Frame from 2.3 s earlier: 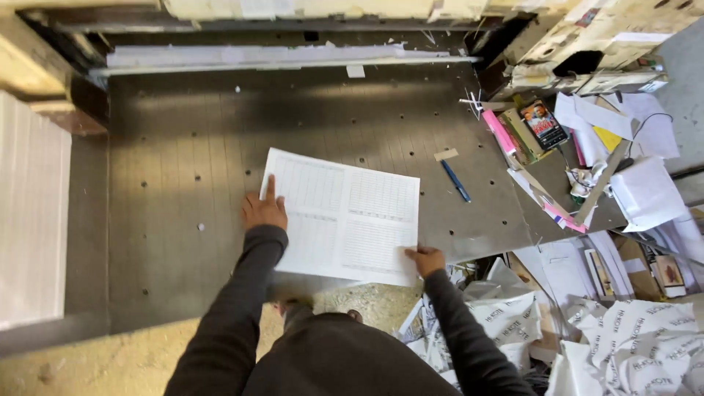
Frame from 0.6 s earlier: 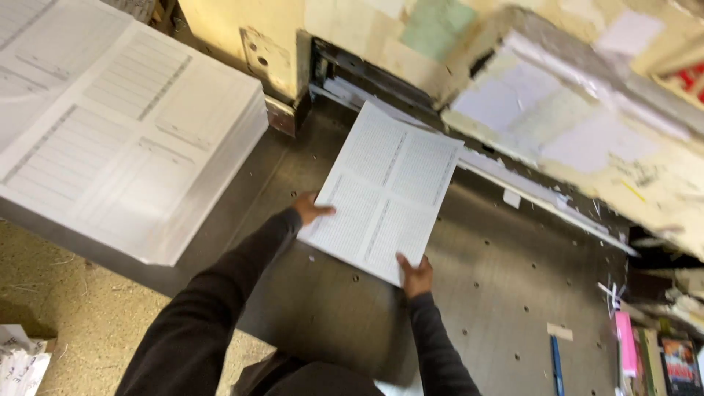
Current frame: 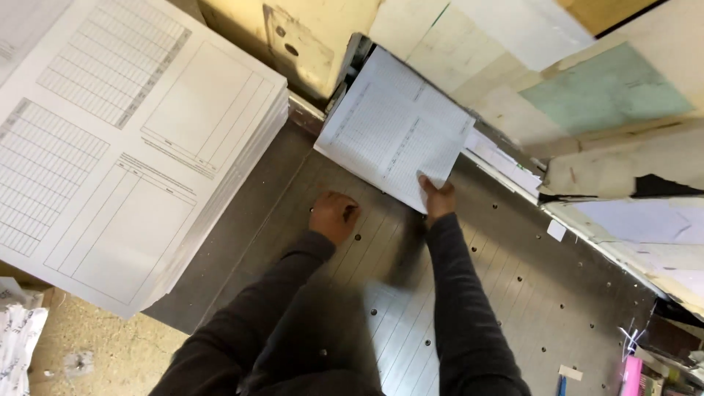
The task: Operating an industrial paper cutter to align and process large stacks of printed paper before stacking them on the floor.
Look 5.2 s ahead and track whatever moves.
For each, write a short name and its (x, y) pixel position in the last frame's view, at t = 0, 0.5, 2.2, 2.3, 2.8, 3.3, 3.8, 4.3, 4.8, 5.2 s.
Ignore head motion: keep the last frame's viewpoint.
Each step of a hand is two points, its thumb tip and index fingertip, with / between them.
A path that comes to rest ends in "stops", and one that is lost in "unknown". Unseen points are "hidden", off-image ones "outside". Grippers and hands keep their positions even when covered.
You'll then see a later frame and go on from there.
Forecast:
left hand: (358, 209)/(355, 206) (379, 191)/(370, 190) outside outside outside outside outside outside outside outside
right hand: (414, 172)/(429, 176) (406, 213)/(439, 193) outside outside outside outside outside outside outside outside

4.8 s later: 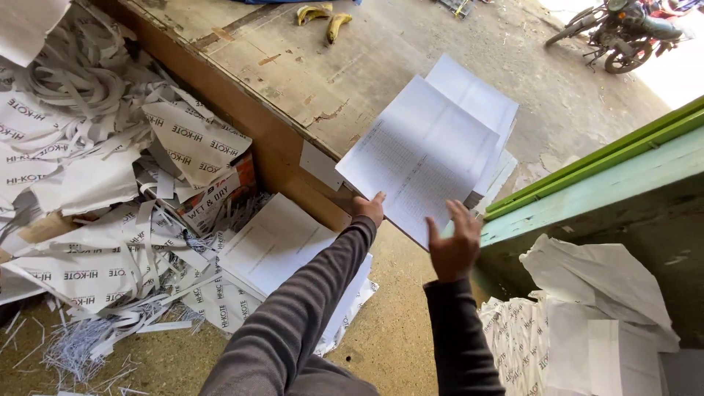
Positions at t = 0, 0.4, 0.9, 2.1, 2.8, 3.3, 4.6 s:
stack of printed form sheets: (420, 160) (374, 209) outside outside outside outside hidden
left hand: (385, 194)/(370, 200) (317, 232)/(310, 227) outside outside outside outside unknown
right hand: (427, 216)/(447, 201) (481, 222)/(448, 214) (146, 366)/(136, 352) outside outside outside unknown

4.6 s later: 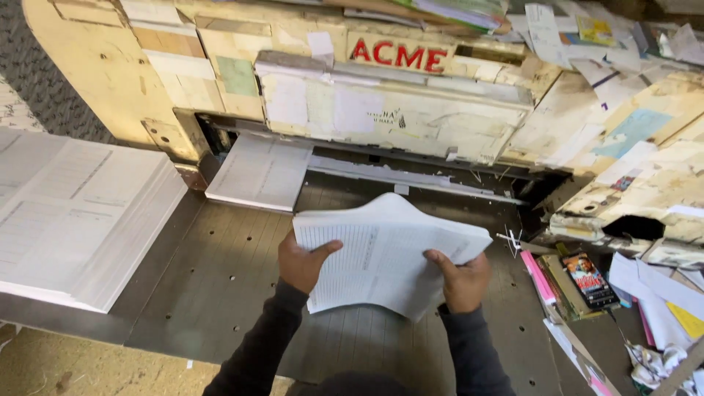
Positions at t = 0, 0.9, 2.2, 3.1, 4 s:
stack of printed form sheets: (385, 255) (392, 265) (364, 280) (350, 311) (354, 266)
left hand: (346, 238)/(321, 237) (353, 262)/(334, 248) (299, 180)/(286, 171) (287, 311)/(280, 312) (282, 261)/(270, 258)
right hand: (423, 251)/(451, 235) (423, 269)/(449, 244) (392, 293)/(398, 307) (427, 281)/(434, 313) (439, 271)/(453, 264)

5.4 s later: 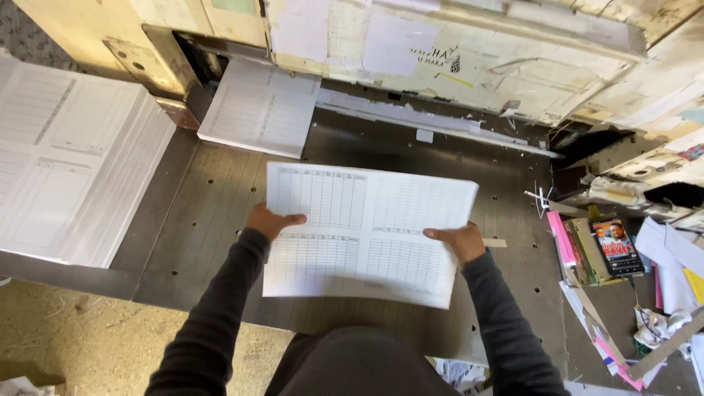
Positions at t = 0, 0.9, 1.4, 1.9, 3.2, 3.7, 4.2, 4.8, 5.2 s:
stack of printed form sheets: (366, 233) (352, 252) (347, 247) (345, 252) (346, 262) (337, 297) (315, 304) (289, 172) (263, 123)
left hand: (312, 219)/(291, 206) (302, 235)/(285, 218) (293, 239)/(282, 216) (292, 233)/(281, 214) (321, 309)/(306, 326) (330, 354)/(315, 350) (275, 354)/(272, 345) (254, 198)/(245, 190) (197, 172)/(194, 174)
right hand: (409, 229)/(432, 220) (422, 227)/(436, 235) (298, 236)/(318, 202) (395, 247)/(419, 232) (410, 312)/(416, 315) (368, 374)/(361, 377) (363, 357)/(367, 345) (308, 224)/(321, 218) (287, 153)/(305, 160)

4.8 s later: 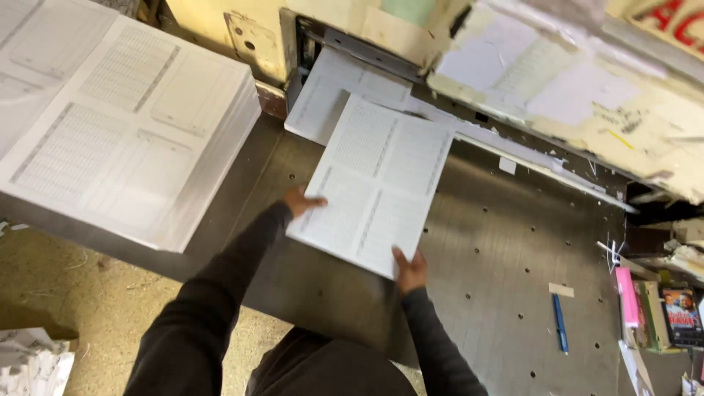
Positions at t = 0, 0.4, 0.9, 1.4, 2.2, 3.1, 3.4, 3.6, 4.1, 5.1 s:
stack of printed form sheets: (374, 184) (348, 124) (346, 99) (348, 100) (352, 108) (437, 157) stops
left hand: (332, 203)/(317, 190) (276, 164)/(271, 165) (330, 143)/(324, 142) (309, 140)/(306, 140) (296, 121)/(287, 130) (387, 158)/(379, 160) (390, 162)/(380, 165) (388, 163)/(378, 165) (387, 161)/(379, 165) (390, 174)/(380, 162)
right hand: (393, 244)/(402, 238) (371, 161)/(383, 170) (373, 133)/(399, 133) (368, 163)/(398, 140) (380, 148)/(395, 155) (468, 190)/(474, 193) (475, 191)/(478, 195) (469, 190)/(476, 191) (475, 189)/(483, 190) (463, 205)/(478, 199)

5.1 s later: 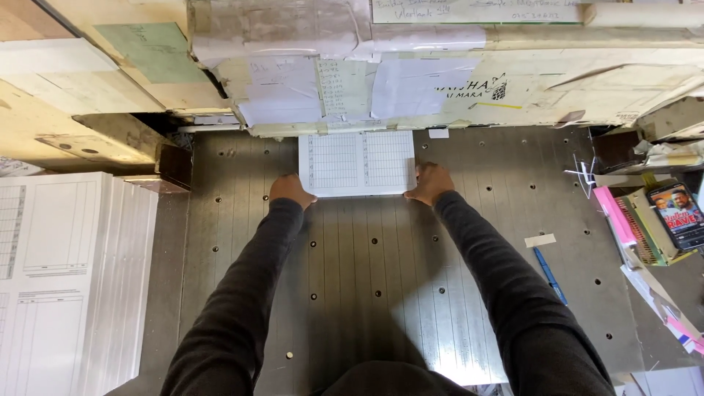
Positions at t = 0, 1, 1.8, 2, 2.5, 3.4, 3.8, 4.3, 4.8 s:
left hand: (315, 200)/(302, 191) (231, 371)/(255, 393) (246, 369)/(255, 390) (245, 370)/(255, 389) (249, 371)/(256, 386) (247, 371)/(255, 388) (248, 370)/(254, 391) (248, 370)/(254, 391) (253, 375)/outside
right hand: (405, 197)/(419, 182) (578, 348)/(569, 379) (585, 346)/(567, 385) (585, 346)/(569, 385) (587, 348)/(567, 382) (587, 347)/(568, 384) (585, 348)/(571, 384) (585, 349)/(572, 383) (557, 349)/outside

